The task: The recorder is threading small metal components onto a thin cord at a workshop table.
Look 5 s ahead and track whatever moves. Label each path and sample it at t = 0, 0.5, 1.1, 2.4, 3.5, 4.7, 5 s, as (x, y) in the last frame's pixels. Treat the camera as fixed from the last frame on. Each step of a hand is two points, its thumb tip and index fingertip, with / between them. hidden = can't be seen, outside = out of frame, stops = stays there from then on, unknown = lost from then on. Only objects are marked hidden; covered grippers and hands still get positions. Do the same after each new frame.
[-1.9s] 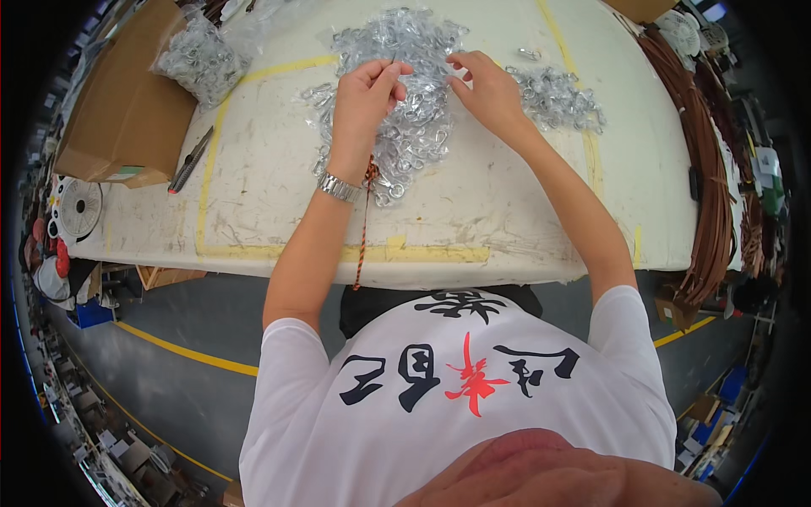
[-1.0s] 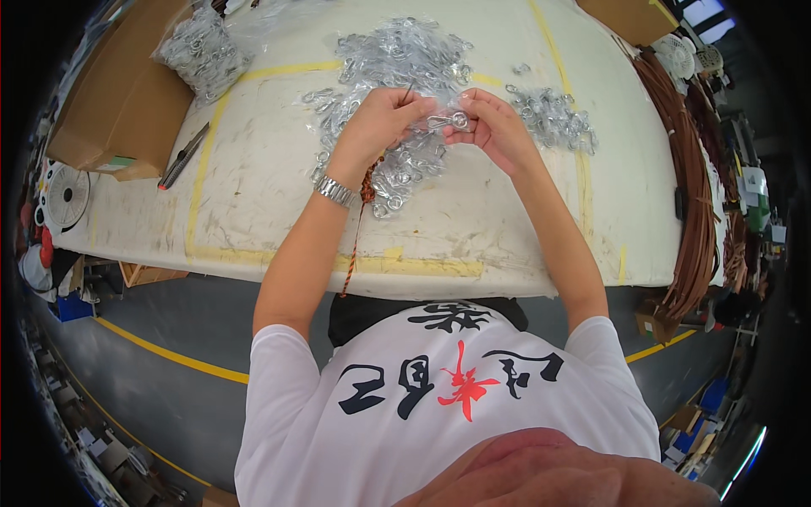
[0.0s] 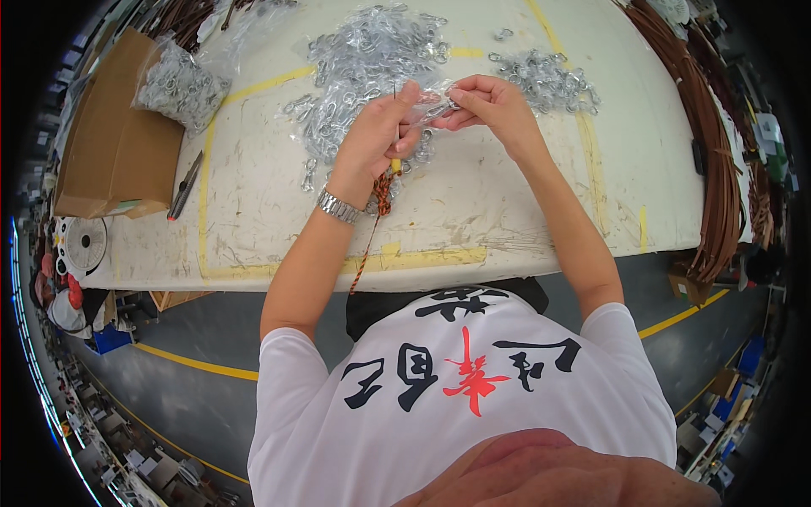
metal clasp in clear wrapper: (437, 109) (453, 104) (448, 100) (433, 92) (437, 119) (438, 110) (435, 104)
left hand: (418, 88)/(430, 105) (441, 105)/(447, 112) (449, 115)/(457, 113) (412, 98)/(414, 90) (434, 106)/(433, 110) (430, 116)/(444, 103) (428, 112)/(441, 94)
right hand: (454, 91)/(447, 94) (462, 85)/(462, 91) (467, 69)/(457, 79) (458, 78)/(439, 86) (440, 116)/(426, 106) (444, 107)/(443, 124) (444, 108)/(433, 118)

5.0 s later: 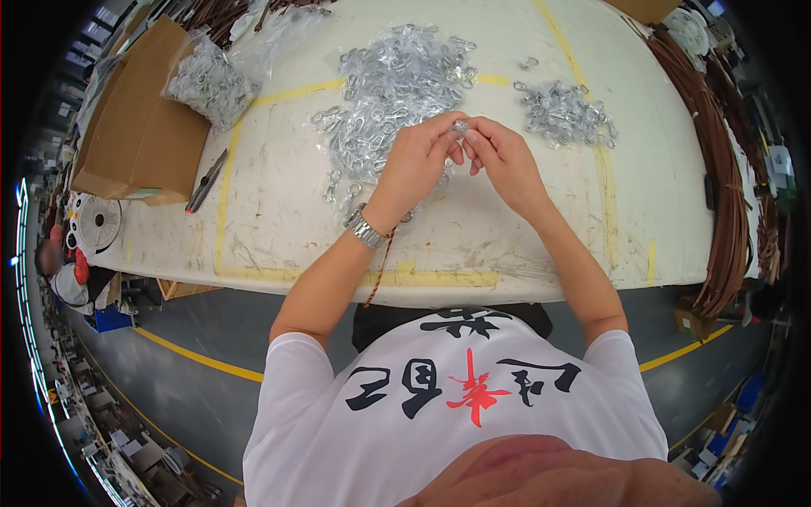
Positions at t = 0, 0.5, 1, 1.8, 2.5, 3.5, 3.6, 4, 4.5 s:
needle tool with orange braided cord: (405, 217) (395, 203) (401, 205) (398, 232) (404, 206) (407, 210) (410, 206) (418, 205) (409, 213)
metal clasp in clear wrapper: hidden hidden (472, 84) (467, 125) (487, 124) (490, 122) (481, 124) (488, 128) (479, 129)
left hand: (453, 135)/(467, 118) (433, 114)/(445, 116) (437, 113)/(450, 120) (454, 122)/(450, 127) (455, 118)/(451, 118) (458, 128)/(454, 134) (460, 125)/(458, 135) (477, 141)/(479, 152) (477, 147)/(480, 159)
right hand: (469, 133)/(457, 141) (545, 93)/(539, 81) (470, 81)/(485, 76) (478, 124)/(466, 131) (499, 118)/(490, 116) (502, 109)/(492, 110) (499, 108)/(488, 110) stops

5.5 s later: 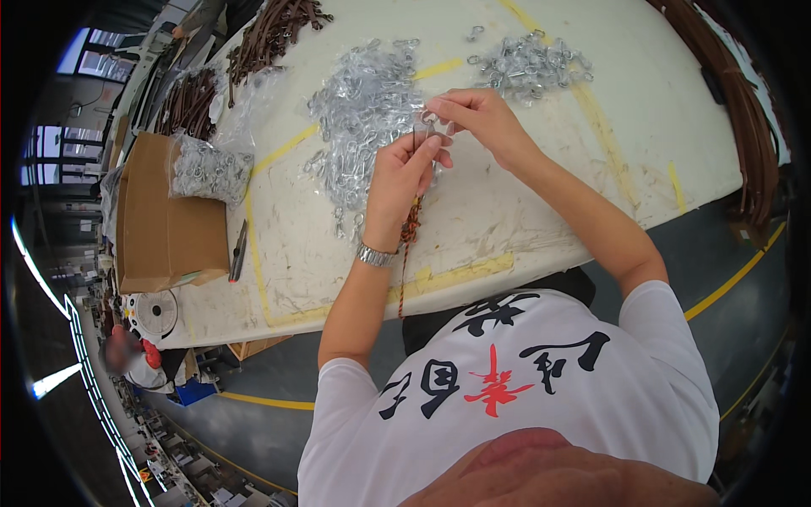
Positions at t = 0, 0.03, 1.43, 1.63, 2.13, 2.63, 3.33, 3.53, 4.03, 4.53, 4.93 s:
needle tool with orange braided cord: (411, 224) (410, 224) (395, 224) (393, 226) (393, 229) (415, 220) (422, 219) (423, 218) (412, 220) (412, 218) (393, 224)
metal clasp in clear wrapper: (431, 122) (430, 122) (437, 135) (435, 139) (435, 147) (432, 111) (441, 123) (435, 118) (431, 122) stops
left hand: (436, 137)/(448, 144) (437, 137)/(448, 144) (418, 133)/(422, 153) (421, 134)/(421, 159) (419, 132)/(419, 134) (429, 125)/(434, 115) (435, 133)/(446, 136) (439, 137)/(452, 133) (427, 134)/(430, 128) (426, 133)/(419, 131) (412, 127)/(410, 126)
right hand: (434, 103)/(428, 113) (434, 102)/(428, 111) (441, 142)/(443, 150) (444, 145)/(448, 155) (440, 153)/(449, 167) (430, 110)/(418, 119) (443, 96)/(424, 114) (440, 86)/(420, 106) (442, 97)/(427, 109) (432, 116)/(421, 130) (435, 108)/(422, 119)

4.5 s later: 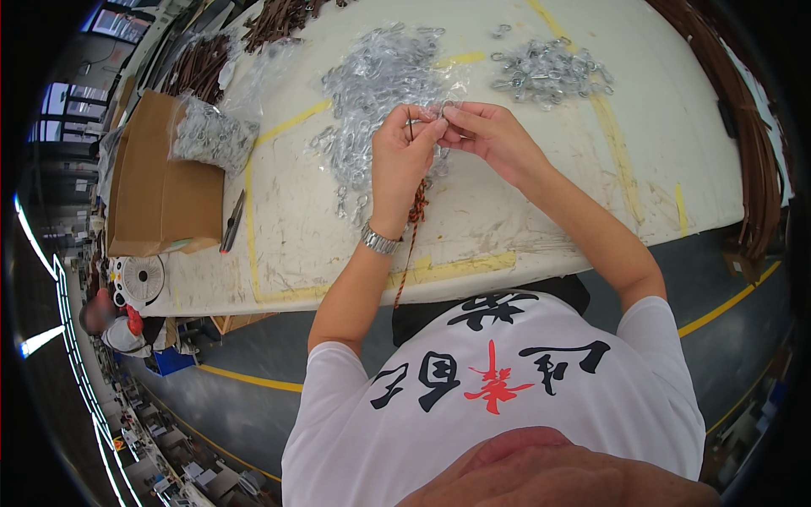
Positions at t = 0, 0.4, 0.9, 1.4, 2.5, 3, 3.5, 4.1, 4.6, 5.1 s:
needle tool with orange braided cord: (418, 205) (397, 209) (415, 202) (421, 209) (414, 213) (402, 202) (392, 186) (393, 192) (394, 203) (399, 198)
metal clasp in clear wrapper: (445, 114) (448, 113) (462, 145) (439, 128) (440, 115) hidden hidden hidden hidden hidden
metal clasp in clear wrapper: hidden hidden hidden hidden hidden hidden (443, 82) (433, 100) (436, 122) (440, 116)
left hand: (443, 121)/(436, 118) (429, 113)/(427, 112) (444, 125)/(441, 130) (436, 123)/(439, 121) (439, 124)/(453, 112) (421, 112)/(433, 112) (388, 97)/(406, 98) (415, 102)/(417, 97) (420, 107)/(423, 128) (428, 115)/(432, 117)
right hand: (451, 105)/(438, 117) (455, 97)/(440, 107) (450, 130)/(443, 144) (453, 132)/(443, 123) (453, 115)/(437, 118) (490, 80)/(485, 71) (442, 81)/(452, 79) (446, 93)/(445, 105) (448, 122)/(451, 134) (449, 116)/(448, 119)

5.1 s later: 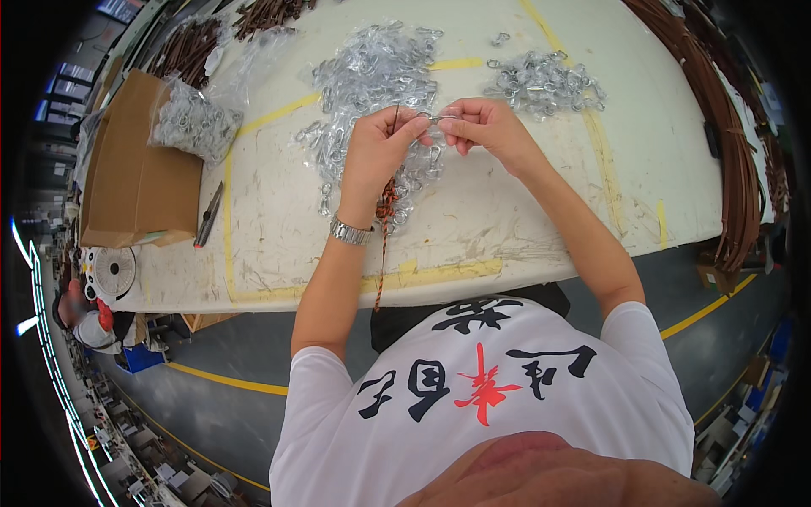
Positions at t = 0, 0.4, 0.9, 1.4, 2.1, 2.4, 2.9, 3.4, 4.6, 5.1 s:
needle tool with orange braided cord: (387, 200) (399, 207) (410, 206) (405, 203) (392, 200) (406, 202) (398, 201) (403, 191) (363, 196) (373, 187)
metal clasp in clear wrapper: (435, 119) (445, 112) (438, 113) (437, 113) (446, 133) (446, 133) (454, 133) (460, 118) hidden hidden
small heap of metal clasps: (545, 85) (545, 85) (545, 85) (545, 85) (545, 85) (545, 85) (545, 85) (545, 85) (506, 81) (572, 82)
left hand: (423, 117)/(426, 120) (432, 120)/(438, 128) (436, 124)/(443, 114) (439, 126)/(436, 102) (429, 118)/(439, 119) (436, 121)/(434, 126) (448, 125)/(446, 130) (435, 118)/(450, 121) (397, 103)/(413, 101) (375, 98)/(393, 98)
right hand: (445, 120)/(442, 123) (458, 100)/(454, 109) (453, 97)/(437, 106) (463, 97)/(444, 109) (448, 120)/(438, 140) (444, 133)/(442, 139) (462, 123)/(457, 142) (472, 108)/(467, 116) (541, 63)/(531, 36) (525, 78)/(519, 67)

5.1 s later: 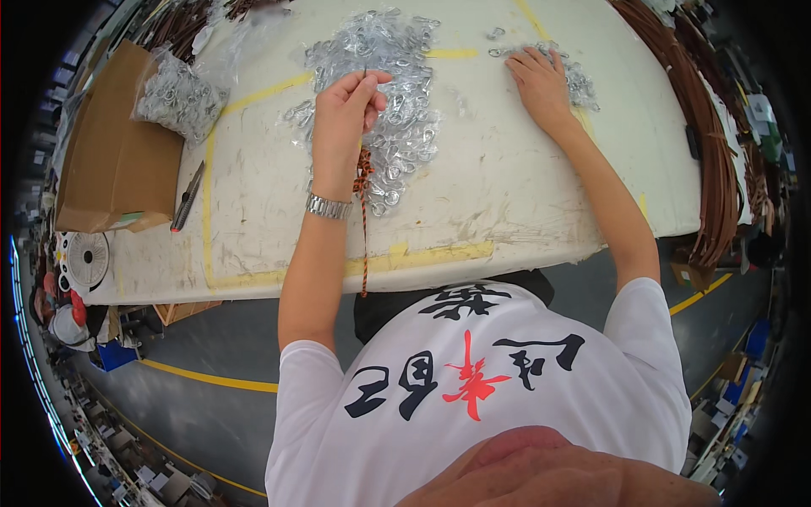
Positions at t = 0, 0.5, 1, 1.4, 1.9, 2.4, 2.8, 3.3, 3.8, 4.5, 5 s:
needle tool with orange braided cord: (364, 167) (362, 172) (363, 171) (361, 172) (356, 167) (364, 173) (387, 165) (386, 208) (364, 199) (365, 237) (384, 180)
metal clasp in clear wrapper: hidden hidden (385, 90) (397, 93) (412, 91) (424, 108) (440, 93) (441, 108) (425, 123) (435, 124) (453, 92)
left hand: (373, 78)/(390, 80) (371, 75)/(384, 76) (371, 77)/(385, 77) (365, 76)/(381, 77) (366, 75)/(378, 77) (405, 90)/(399, 102) (417, 87)/(403, 105) (439, 94)/(423, 105) (414, 103)/(403, 121) (425, 110)/(419, 110) (423, 95)/(423, 94)
right hand: (515, 73)/(510, 62) (410, 108)/(421, 97) (392, 97)/(401, 89) (405, 96)/(414, 96) (411, 90)/(418, 90) (427, 91)/(419, 101) (450, 92)/(450, 94) (448, 109)/(447, 109) (428, 121)/(421, 125) (431, 120)/(426, 132) (453, 78)/(430, 87)

